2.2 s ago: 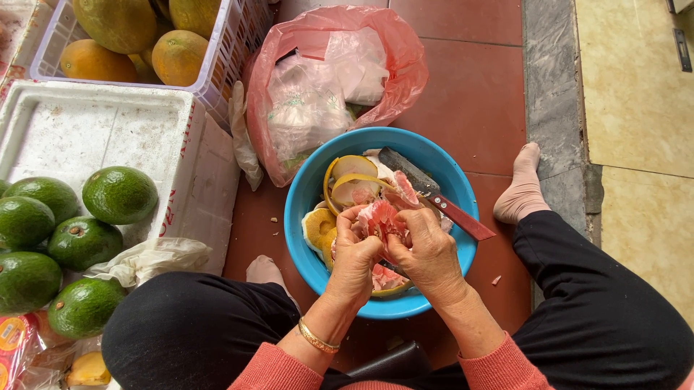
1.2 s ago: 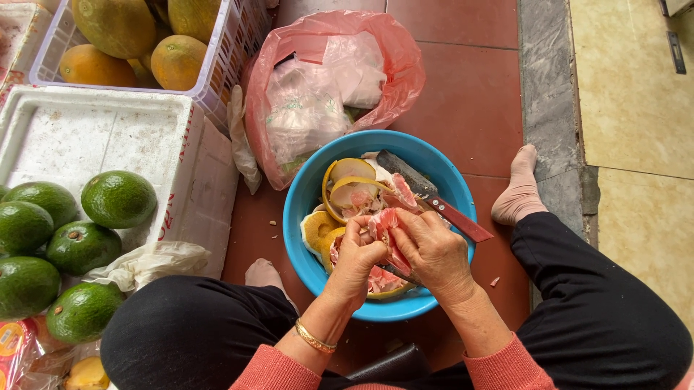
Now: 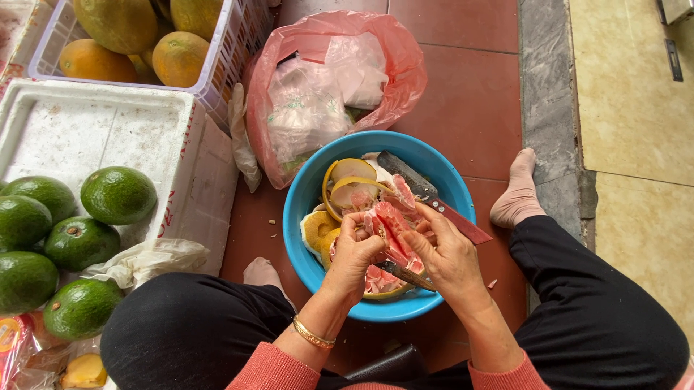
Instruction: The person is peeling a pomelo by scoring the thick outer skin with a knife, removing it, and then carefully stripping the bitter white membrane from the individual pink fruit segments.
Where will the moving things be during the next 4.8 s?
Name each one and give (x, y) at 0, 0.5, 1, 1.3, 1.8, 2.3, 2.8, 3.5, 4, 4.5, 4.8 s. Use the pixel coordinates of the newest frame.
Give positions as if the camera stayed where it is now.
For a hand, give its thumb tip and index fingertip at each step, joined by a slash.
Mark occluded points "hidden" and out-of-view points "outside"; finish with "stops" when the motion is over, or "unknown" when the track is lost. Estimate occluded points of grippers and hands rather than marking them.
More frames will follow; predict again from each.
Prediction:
pink pomelo segment: (390, 232) (387, 229) (383, 235) (390, 238) (384, 241) (380, 247) (371, 235) (390, 239) (417, 250) (416, 250) (411, 244)
left hand: (387, 244)/(373, 216) (389, 246)/(373, 213) (396, 258)/(385, 216) (400, 261)/(392, 220) (390, 235)/(381, 227) (371, 234)/(365, 227) (370, 235)/(360, 229) (366, 237)/(367, 224) (408, 240)/(403, 229) (404, 235)/(401, 224) (403, 227)/(398, 217)
right hand: (403, 235)/(413, 206) (404, 244)/(404, 224) (395, 227)/(382, 202) (405, 227)/(387, 208) (392, 233)/(376, 216) (382, 228)/(369, 215) (369, 239)/(365, 218) (402, 232)/(395, 217) (414, 235)/(408, 219) (423, 224)/(414, 210) (405, 231)/(410, 207)

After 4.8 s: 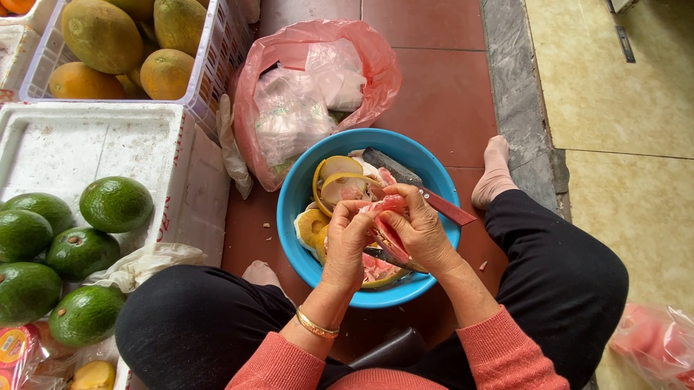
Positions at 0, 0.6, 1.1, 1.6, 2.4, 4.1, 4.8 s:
pink pomelo segment: (385, 227) (383, 228) (378, 230) (369, 246) (363, 260) (340, 222) (316, 208)
pink pomelo segment: (395, 204) (396, 201) (397, 200) (390, 211) (435, 199) hidden hidden
small knife with brown wooden handle: (395, 260) (395, 260) (395, 260) (395, 260) (395, 260) (395, 260) (386, 274)
left hand: (376, 211)/(372, 203) (381, 236)/(378, 193) (373, 236)/(373, 196) (370, 215)/(370, 217) (361, 237)/(361, 242) (319, 204)/(328, 195) (288, 187)/(306, 176)
right hand: (379, 216)/(383, 192) (383, 213)/(386, 189) (382, 212)/(385, 188) (375, 227)/(371, 203) (450, 179)/(447, 167) unknown

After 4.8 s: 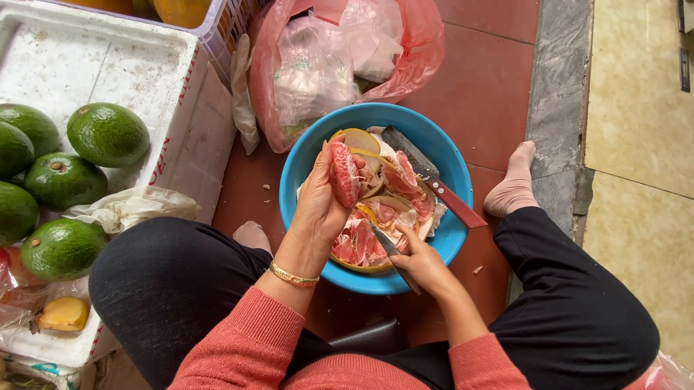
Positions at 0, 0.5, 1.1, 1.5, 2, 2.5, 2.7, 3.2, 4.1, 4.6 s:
pink pomelo segment: (344, 174) (366, 169) (375, 170) (371, 172) (374, 176) (385, 178) stops
small knife with brown wooden handle: (395, 257) (463, 236) (402, 229) (398, 224) (396, 218) (396, 219) (410, 228) (403, 240) (397, 227) (395, 222)
left hand: (320, 146)/(339, 139) (343, 127)/(369, 138) (354, 138)/(384, 157) (362, 143)/(379, 153) (365, 149)/(382, 170) (363, 144)/(381, 164) (364, 144)/(370, 154) (357, 146)/(378, 161) (347, 147)/(371, 146) (349, 154)/(370, 152)
right hand: (390, 262)/(394, 228) (475, 254)/(467, 201) (407, 251)/(404, 206) (406, 250)/(400, 205) (399, 245)/(396, 213) (408, 247)/(401, 223) (425, 244)/(413, 216) (408, 266)/(420, 204) (392, 248)/(400, 200) (392, 246)/(399, 198)

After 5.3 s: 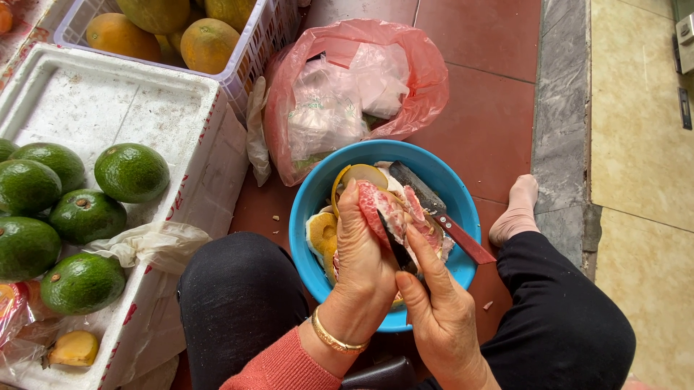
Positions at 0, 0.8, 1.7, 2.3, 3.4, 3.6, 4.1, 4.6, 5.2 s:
pink pomelo segment: (378, 212) (398, 222) (394, 218) (398, 219) (400, 228) (407, 227) (403, 229) (379, 220) (378, 223)
small knife with brown wooden handle: (402, 258) (435, 277) (411, 268) (417, 261) (418, 267) (426, 263) (440, 276) (491, 274) (402, 275)
left hand: (351, 186)/(371, 189) (385, 185)/(393, 187) (373, 190)/(379, 180) (385, 202)/(381, 189) (392, 212)/(383, 198) (407, 222)/(387, 201) (389, 200)/(387, 188) (357, 183)/(371, 174) (362, 188)/(381, 187)
right hand: (399, 283)/(407, 235) (449, 276)/(420, 246) (414, 289)/(415, 234) (416, 284)/(420, 233) (425, 292)/(418, 239) (425, 288)/(422, 240) (455, 273)/(429, 237) (507, 272)/(480, 234) (402, 296)/(393, 240)

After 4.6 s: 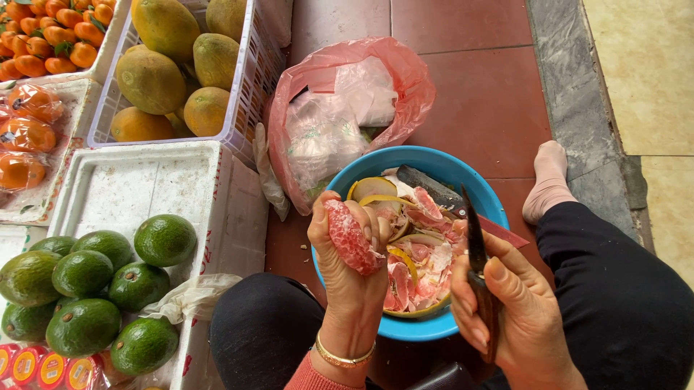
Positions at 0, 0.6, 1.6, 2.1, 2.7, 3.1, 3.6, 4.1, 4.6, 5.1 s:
pink pomelo segment: (351, 237) (353, 239) (360, 242) (377, 271) (388, 272) (395, 278) (408, 285) (389, 272) (365, 258) (372, 254)
small knife with brown wooden handle: (478, 271) (394, 283) (498, 291) (422, 305) (426, 302) (435, 306) (455, 297) (473, 292) (493, 287) (405, 295)
left hand: (320, 209)/(336, 196) (330, 210)/(351, 205) (316, 211)/(359, 203) (349, 270)/(378, 232) (377, 290)/(387, 245) (389, 303)/(397, 251) (403, 304)/(408, 260) (363, 275)/(391, 239) (318, 235)/(368, 219) (337, 254)/(356, 223)
right hand: (493, 266)/(463, 229) (396, 304)/(383, 250) (505, 282)/(476, 244) (431, 336)/(414, 270) (431, 331)/(411, 267) (438, 336)/(420, 272) (471, 321)/(445, 277) (507, 314)/(475, 256) (507, 304)/(494, 234) (411, 320)/(402, 261)

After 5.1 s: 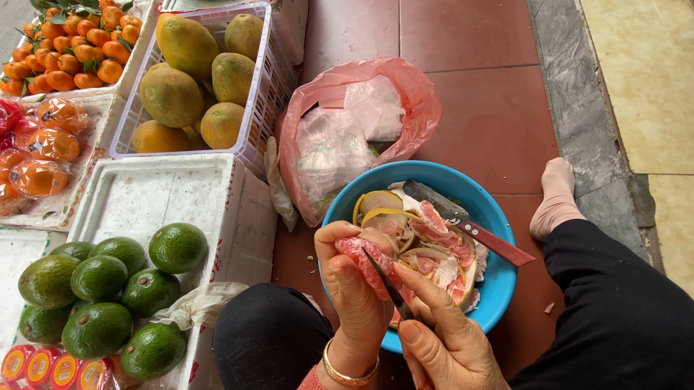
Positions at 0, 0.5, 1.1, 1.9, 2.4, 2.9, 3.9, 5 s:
pink pomelo segment: (371, 266) (373, 277) (379, 277) (356, 262) (369, 271) (393, 256) (608, 283) outside
small knife with brown wooden handle: (403, 308) (407, 311) (465, 317) (415, 299) (415, 316) (415, 316) hidden hidden
left hand: (337, 266)/(356, 237) (366, 304)/(358, 258) (356, 288)/(360, 254) (331, 222)/(359, 224) (356, 230)/(401, 235) (374, 216)/(405, 222) (498, 211)/(531, 210) outside
right hand: (409, 332)/(401, 274) (412, 335)/(398, 278) (468, 313)/(435, 271) (414, 307)/(415, 277) (460, 251)/(444, 253) (464, 276)/(468, 261) (624, 312)/(615, 244) outside

